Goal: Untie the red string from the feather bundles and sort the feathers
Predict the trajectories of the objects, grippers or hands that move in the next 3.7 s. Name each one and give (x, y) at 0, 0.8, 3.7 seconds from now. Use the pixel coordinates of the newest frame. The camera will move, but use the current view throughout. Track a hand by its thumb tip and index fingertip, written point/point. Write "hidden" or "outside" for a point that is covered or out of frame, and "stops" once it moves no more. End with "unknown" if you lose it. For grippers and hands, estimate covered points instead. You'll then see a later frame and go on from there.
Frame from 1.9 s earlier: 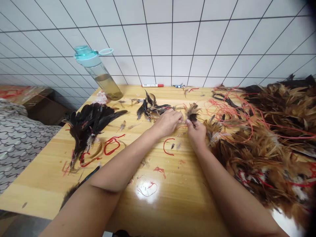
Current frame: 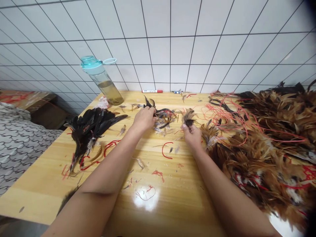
left hand: (157, 118)/(156, 114) (164, 117)/(165, 117) (182, 137)/(183, 129)
right hand: (183, 125)/(182, 128) (182, 125)/(180, 128) (209, 137)/(206, 146)

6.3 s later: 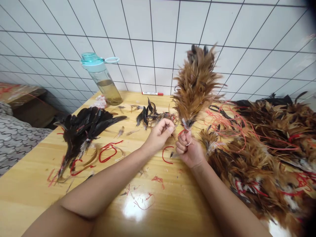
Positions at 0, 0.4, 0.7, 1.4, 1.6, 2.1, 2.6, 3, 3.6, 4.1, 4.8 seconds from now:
large brown feather bundle with black tip: (195, 88) (183, 85) (181, 97) (179, 102) (181, 96) (184, 98) (184, 95) (182, 95) (178, 88) (187, 93) (175, 87)
left hand: (175, 126)/(173, 129) (179, 131)/(176, 132) (174, 129)/(172, 132) (175, 134)/(176, 136) (175, 135)/(176, 137) (176, 136)/(175, 135) (180, 133)/(176, 133) (176, 130)/(171, 132) (176, 129)/(173, 132) (175, 131)/(173, 134) (173, 126)/(171, 128)
right hand: (185, 129)/(185, 142) (182, 132)/(181, 143) (180, 134)/(181, 145) (178, 134)/(183, 147) (179, 134)/(183, 148) (182, 135)/(187, 147) (181, 135)/(185, 148) (180, 134)/(184, 148) (185, 129)/(179, 141) (181, 131)/(184, 143) (178, 130)/(180, 146)

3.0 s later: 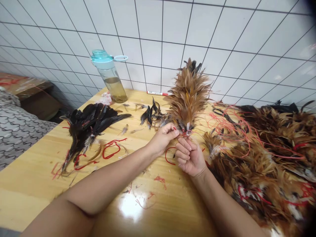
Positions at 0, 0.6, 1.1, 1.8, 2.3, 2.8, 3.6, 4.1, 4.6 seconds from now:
large brown feather bundle with black tip: (190, 97) (186, 90) (195, 95) (183, 89) (180, 84) (175, 87) (182, 107) (233, 79) (265, 96)
left hand: (182, 132)/(176, 133) (182, 130)/(178, 134) (180, 133)/(178, 135) (178, 128)/(175, 130) (176, 130)/(174, 131) (175, 128)/(175, 131) (158, 110)/(156, 114) (161, 113)/(159, 113) (162, 113)/(160, 112)
right hand: (186, 136)/(188, 150) (190, 132)/(183, 143) (187, 133)/(188, 145) (183, 132)/(184, 148) (181, 135)/(181, 148) unknown

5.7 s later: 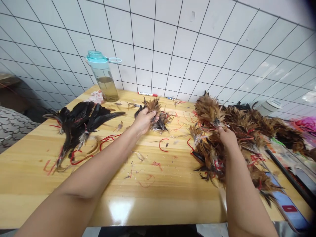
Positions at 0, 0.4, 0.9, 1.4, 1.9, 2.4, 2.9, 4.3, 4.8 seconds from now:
large brown feather bundle with black tip: (211, 111) (206, 115) (206, 115) (206, 115) (206, 115) (204, 116) (212, 96) (159, 92) (163, 89)
small clump of brown feathers: (154, 109) (164, 112) (165, 115) (162, 116) (166, 119) (166, 119) (166, 119) (160, 121) (165, 120)
left hand: (159, 112)/(157, 110) (167, 118)/(165, 116) (166, 117)/(163, 119) (158, 117)/(156, 115) (151, 111)/(152, 105) (155, 114)/(158, 113) (162, 116)/(165, 116) (161, 114)/(160, 113) (166, 112)/(161, 114)

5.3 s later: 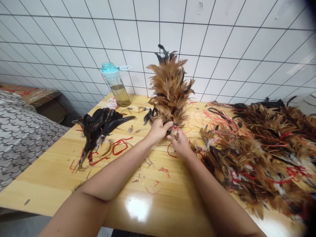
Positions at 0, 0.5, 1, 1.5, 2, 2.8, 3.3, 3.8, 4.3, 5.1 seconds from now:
large brown feather bundle with black tip: (170, 87) (173, 95) (165, 96) (171, 94) (165, 93) (162, 89) (179, 91) (182, 91) (183, 88) (182, 86)
small clump of brown feathers: hidden hidden hidden hidden hidden (158, 117) (165, 122) (167, 123) stops
left hand: (175, 123)/(173, 122) (177, 122)/(170, 127) (170, 115)/(166, 112) (179, 123)/(175, 118) (172, 118)/(168, 117) (155, 108)/(150, 109) (168, 116)/(167, 116) (163, 118)/(160, 112) (164, 123)/(160, 122) (162, 121)/(162, 124)
right hand: (169, 134)/(170, 132) (175, 129)/(171, 135) (173, 128)/(174, 134) (172, 127)/(175, 132) (171, 129)/(172, 133) (176, 126)/(178, 133) (182, 124)/(183, 131) (187, 123)/(186, 130) stops

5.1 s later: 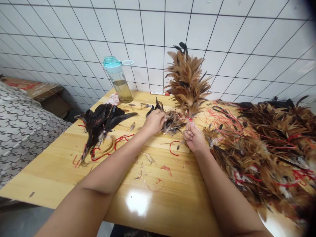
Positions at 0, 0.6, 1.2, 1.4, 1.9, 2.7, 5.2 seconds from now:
large brown feather bundle with black tip: (187, 83) (182, 81) (166, 84) (169, 89) (164, 89) (174, 90) (166, 100)
left hand: (165, 119)/(165, 122) (171, 120)/(175, 118) (179, 119)/(176, 122) (178, 119)/(176, 118) (172, 115)/(170, 116) (178, 123)/(176, 121) (176, 124)/(176, 125)
right hand: (191, 121)/(188, 129) (190, 123)/(187, 130) (178, 131)/(179, 131) (178, 130)/(176, 129) (177, 129)/(176, 132) (183, 128)/(185, 130) unknown

